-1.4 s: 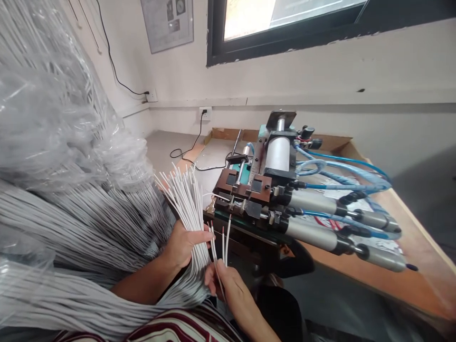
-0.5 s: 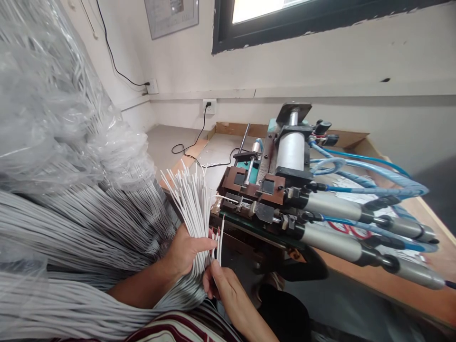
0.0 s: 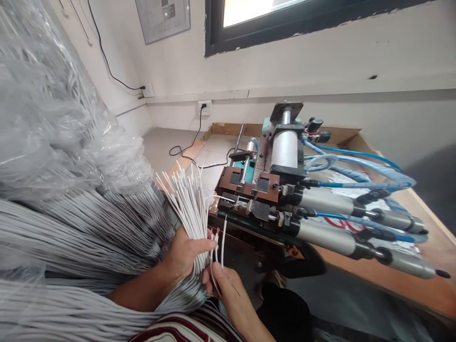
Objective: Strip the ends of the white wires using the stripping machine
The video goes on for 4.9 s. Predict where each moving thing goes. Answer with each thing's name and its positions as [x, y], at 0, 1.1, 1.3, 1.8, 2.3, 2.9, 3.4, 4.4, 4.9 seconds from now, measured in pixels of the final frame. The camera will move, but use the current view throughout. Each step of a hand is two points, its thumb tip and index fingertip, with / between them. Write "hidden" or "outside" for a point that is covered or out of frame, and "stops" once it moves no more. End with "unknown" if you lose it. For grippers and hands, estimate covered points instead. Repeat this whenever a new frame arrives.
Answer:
large bundle of white wires: [195, 224] [178, 189] [183, 189] [193, 198] [202, 228] [200, 234] [202, 242] [188, 226] [185, 221]
small bunch of white wires: [219, 252] [264, 221] [267, 218] [258, 223] [269, 250] [254, 249] [257, 253] [215, 247] [213, 253]
left hand: [216, 244]/[212, 236] [198, 193]/[192, 190] [202, 195]/[197, 191] [215, 204]/[212, 203] [221, 252]/[219, 250] [219, 266]/[215, 264] [217, 275]/[216, 271] [212, 250]/[206, 243] [206, 240]/[202, 229]
right hand: [214, 262]/[205, 287] [240, 215]/[234, 221] [239, 211]/[233, 218] [229, 221]/[225, 234] [235, 244]/[229, 245] [237, 249]/[230, 260] [230, 253]/[237, 274] [213, 259]/[208, 287] [214, 270]/[204, 287]

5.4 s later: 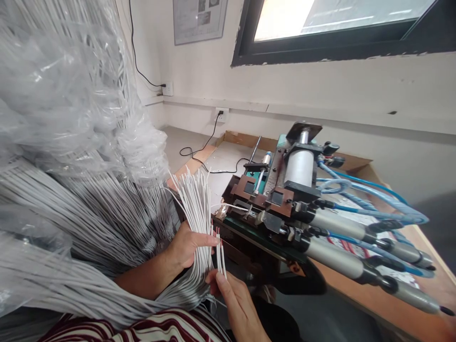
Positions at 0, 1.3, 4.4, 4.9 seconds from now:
large bundle of white wires: [199, 220] [200, 220] [190, 210] [211, 200]
single white wire: hidden [215, 282] [219, 256] [245, 226]
left hand: [219, 242]/[215, 235] [216, 244]/[212, 230] [212, 225]/[204, 216] [231, 214]/[225, 208]

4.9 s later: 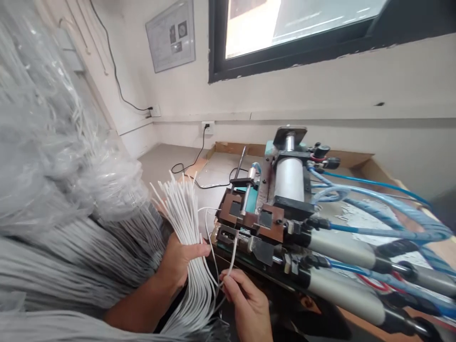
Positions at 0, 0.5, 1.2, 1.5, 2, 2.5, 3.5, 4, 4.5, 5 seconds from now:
large bundle of white wires: [188, 233] [187, 227] [187, 239] [181, 250] [188, 256] [176, 241] [193, 247] [185, 243] [197, 254] [176, 244]
single white wire: [232, 258] [239, 243] [226, 269] hidden hidden hidden hidden hidden hidden hidden
small bunch of white wires: hidden hidden hidden hidden [211, 244] [234, 248] [265, 267] [271, 267] [258, 266] [266, 263]
left hand: [210, 249]/[204, 240] [207, 242]/[202, 240] [207, 256]/[204, 251] [200, 265]/[199, 258] [205, 271]/[208, 255] [195, 248]/[191, 242] [212, 260]/[210, 254] [204, 253]/[200, 249] [215, 270]/[214, 263] [199, 254]/[194, 249]
right hand: [223, 275]/[219, 274] [237, 254]/[232, 261] [225, 287]/[220, 292] [239, 301]/[235, 301] [208, 267]/[203, 266] [232, 257]/[223, 262] [229, 259]/[224, 262] [235, 253]/[233, 260] [227, 260]/[221, 261] [233, 255]/[226, 257]

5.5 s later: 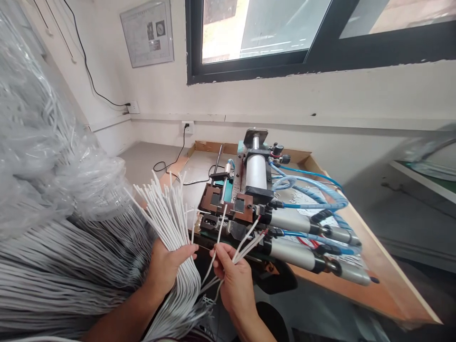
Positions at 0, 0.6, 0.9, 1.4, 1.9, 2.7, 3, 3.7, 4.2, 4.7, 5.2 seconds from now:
large bundle of white wires: [176, 237] [181, 239] [179, 238] [176, 237] [180, 244] [176, 242] [184, 245] [176, 248] [185, 261] [172, 252] [178, 249]
small bunch of white wires: [244, 247] [225, 241] [231, 245] [245, 240] [228, 237] [241, 238] [234, 245] [234, 238] [232, 236] [239, 244] [243, 247]
left hand: [196, 246]/[191, 242] [198, 247]/[194, 246] [198, 249]/[197, 243] [194, 244]/[191, 240] [199, 254]/[194, 250] [197, 253]/[191, 251] [203, 257]/[198, 257] [197, 257]/[190, 247] [204, 284]/[202, 266] [190, 261]/[190, 254] [197, 259]/[194, 253]
right hand: [216, 245]/[214, 249] [205, 243]/[201, 244] [210, 244]/[206, 244] [219, 234]/[217, 239] [209, 239]/[202, 241] [214, 238]/[210, 241] [210, 245]/[207, 246] [213, 238]/[204, 240] [209, 234]/[207, 245] [217, 238]/[213, 243] [220, 239]/[215, 236]

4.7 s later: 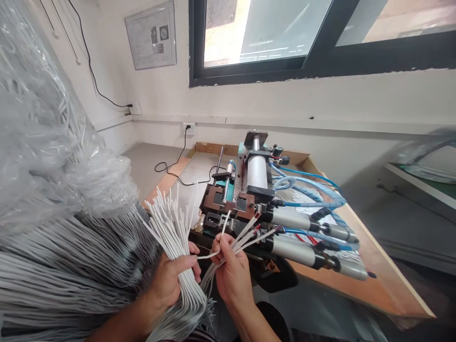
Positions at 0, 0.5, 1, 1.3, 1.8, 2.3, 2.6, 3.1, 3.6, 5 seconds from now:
large bundle of white wires: [178, 249] [183, 246] [194, 246] [198, 246] [200, 247] [201, 247] [201, 248] [200, 249] [201, 250] [175, 236]
small bunch of white wires: [244, 240] [247, 243] [248, 237] [254, 236] [254, 238] [253, 239] [253, 239] [253, 239] [253, 240] hidden
left hand: [195, 257]/[196, 251] [202, 255]/[199, 250] [214, 260]/[212, 256] [219, 260]/[219, 258] [221, 262]/[221, 259] [222, 262]/[221, 258] unknown
right hand: [222, 235]/[218, 240] [225, 236]/[219, 234] [225, 231]/[221, 231] stops

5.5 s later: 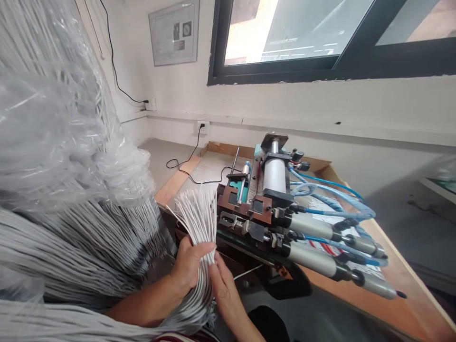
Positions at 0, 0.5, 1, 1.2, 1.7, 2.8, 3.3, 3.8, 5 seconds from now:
small bunch of white wires: hidden [239, 233] [239, 226] [237, 225] [265, 244] [267, 239] [266, 247] [259, 234] [256, 234]
left hand: [216, 246]/[212, 240] [215, 242]/[211, 239] [218, 238]/[211, 233] [220, 241]/[215, 233] [221, 247]/[214, 240] [223, 246]/[217, 242] [223, 249]/[220, 244] [224, 252]/[219, 245] [223, 255]/[219, 247]
right hand: [213, 258]/[206, 250] [235, 240]/[231, 243] [240, 230]/[236, 232] [238, 228]/[231, 230] [239, 240]/[232, 241] [240, 235]/[237, 240] [238, 241]/[233, 243] [234, 234]/[226, 236] [233, 234]/[226, 238]

